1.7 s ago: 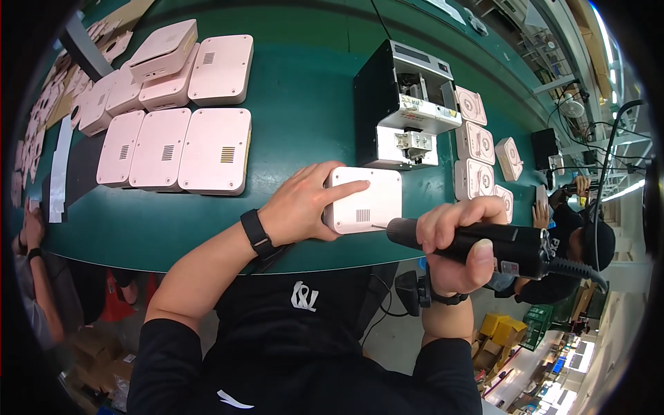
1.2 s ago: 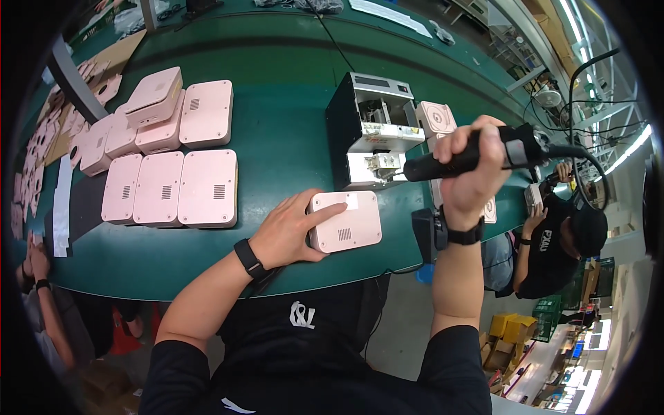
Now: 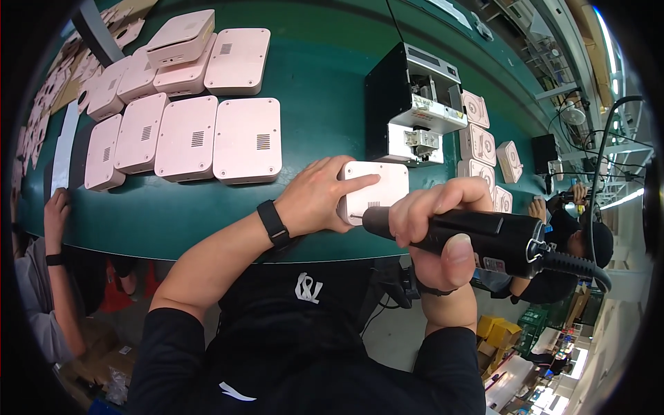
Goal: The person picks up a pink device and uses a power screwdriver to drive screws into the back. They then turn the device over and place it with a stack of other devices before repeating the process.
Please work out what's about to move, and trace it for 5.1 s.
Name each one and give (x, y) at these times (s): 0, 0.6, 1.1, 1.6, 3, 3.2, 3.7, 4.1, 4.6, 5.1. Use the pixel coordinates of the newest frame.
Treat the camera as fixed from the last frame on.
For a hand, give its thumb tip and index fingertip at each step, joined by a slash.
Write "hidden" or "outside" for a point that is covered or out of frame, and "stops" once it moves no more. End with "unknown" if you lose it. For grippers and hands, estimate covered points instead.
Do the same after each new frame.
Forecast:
black power screwdriver: (456, 234) (468, 231) (548, 269) (513, 278) (537, 229) (526, 250) (479, 282) (472, 309) (467, 342) (467, 349)
pink square device: (377, 191) (380, 190) (388, 208) (384, 204) (381, 206) (365, 202) (371, 204) (484, 197) (511, 168) (501, 156)
right hand: (460, 245)/(444, 200) (441, 233)/(437, 193) (580, 280)/(565, 249) (534, 274)/(522, 255) (567, 222)/(549, 205) (558, 250)/(542, 233) (498, 276)/(486, 267) (485, 307)/(477, 298) (475, 339)/(474, 334) (473, 342)/(474, 339)

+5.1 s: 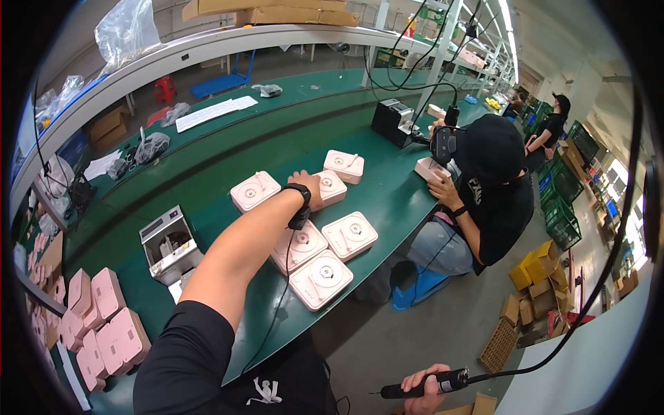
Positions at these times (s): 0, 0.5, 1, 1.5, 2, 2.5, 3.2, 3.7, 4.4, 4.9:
black power screwdriver: (425, 385) (369, 345) (277, 338) (172, 251) (182, 276) (183, 275) (180, 265) (182, 272) (179, 256) (162, 278)
pink square device: (128, 337) (128, 337) (162, 342) (199, 340) (188, 337) (187, 336) (204, 329) stops
left hand: (325, 209)/(317, 180) (218, 338)/(206, 313) (191, 376)/(167, 344) (214, 369)/(201, 333) (205, 364)/(190, 328) (205, 363)/(190, 328) (219, 354)/(207, 319) stops
right hand: (426, 375)/(429, 369) (379, 328)/(370, 325) (289, 330)/(278, 317) (156, 230)/(162, 230) (169, 254)/(173, 251) (172, 261)/(176, 258) (166, 245)/(170, 244) (170, 255)/(176, 256) (165, 230)/(170, 234) unknown

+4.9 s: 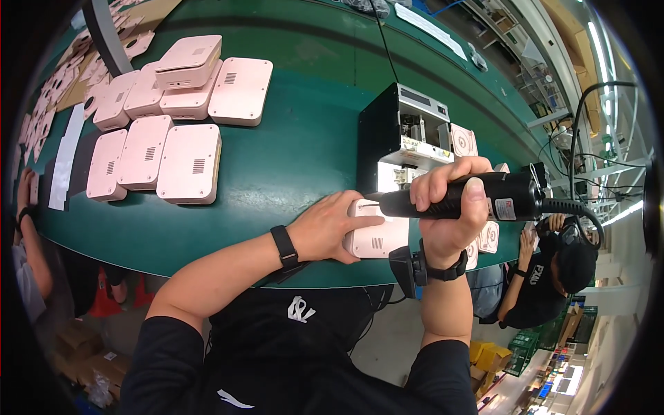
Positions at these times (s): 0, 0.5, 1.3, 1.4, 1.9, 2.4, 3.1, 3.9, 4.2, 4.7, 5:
black power screwdriver: (472, 191) (452, 198) (501, 183) (492, 180) (493, 250) (477, 251) (491, 191) (465, 261) (466, 263) (465, 257) (470, 236)
left hand: (354, 257)/(381, 223) (354, 255)/(381, 224) (343, 253)/(374, 220) (342, 253)/(373, 219) (340, 251)/(370, 216) unknown

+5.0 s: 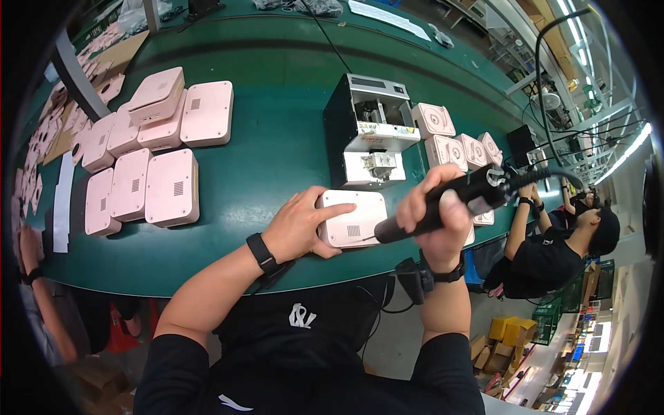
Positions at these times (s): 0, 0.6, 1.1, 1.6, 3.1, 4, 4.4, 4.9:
black power screwdriver: (444, 203) (463, 148) (431, 222) (401, 236) (451, 276) (455, 307) (457, 313) (454, 330)
pink square device: (353, 218) (351, 215) (351, 213) (356, 212) (368, 263) (399, 238) (465, 153) (450, 138)
left hand: (331, 250)/(352, 209) (328, 247)/(350, 206) (331, 244)/(351, 204) (338, 245)/(353, 203) (341, 283)/(350, 235) (385, 263)/(410, 224) (473, 176)/(456, 136) (459, 157)/(451, 122)
right hand: (448, 198)/(428, 187) (478, 119)/(464, 119) (463, 214)/(432, 188) (420, 234)/(401, 209) (464, 267)/(454, 261) (463, 296)/(460, 294) (464, 303)/(462, 301) (460, 319)/(460, 317)

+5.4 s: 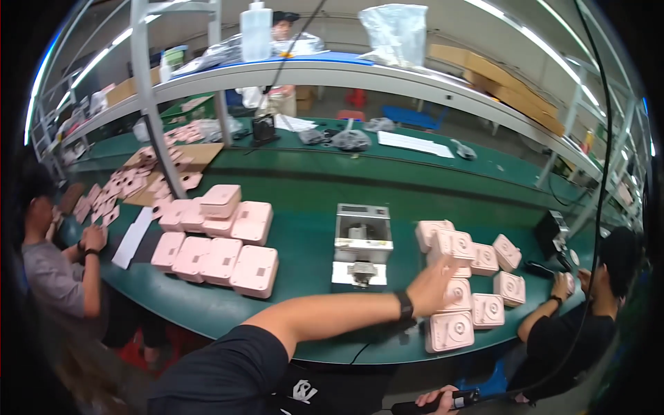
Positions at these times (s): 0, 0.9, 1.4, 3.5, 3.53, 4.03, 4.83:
black power screwdriver: (438, 403) (403, 305) (401, 246) (410, 250) (409, 250) (390, 253) (376, 260)
pink square device: (254, 271) (299, 303) (301, 307) (334, 309) stops
left hand: (459, 298)/(462, 261) (293, 339)/(314, 319) (286, 333)/(302, 294) (319, 335)/(339, 300) stops
right hand: (447, 392)/(445, 391) (402, 286)/(410, 282) (404, 220)/(401, 224) (420, 224)/(411, 228) (418, 224)/(409, 228) (393, 225)/(385, 232) (381, 239)/(376, 242)

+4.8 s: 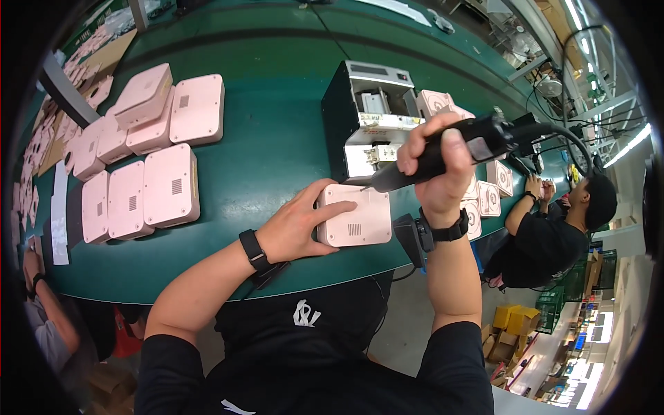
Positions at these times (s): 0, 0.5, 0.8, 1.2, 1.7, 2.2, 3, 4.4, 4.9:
black power screwdriver: (441, 156) (479, 152) (468, 139) (451, 166) (435, 172) (479, 139) (487, 222) (479, 197) (458, 247)
pink square device: (355, 215) (374, 223) (374, 218) (373, 217) (375, 218) (362, 216) stops
left hand: (332, 247)/(356, 206) (351, 253)/(376, 214) (352, 249)/(377, 211) (352, 249)/(378, 210) (353, 251)/(381, 211) (340, 247)/(366, 208) stops
right hand: (453, 129)/(434, 128) (496, 121)/(475, 121) (483, 111)/(463, 112) (472, 139)/(444, 133) (453, 157)/(424, 145) (499, 108)/(473, 105) (511, 207)/(488, 195) (503, 170)/(477, 163) (488, 239)/(462, 218)

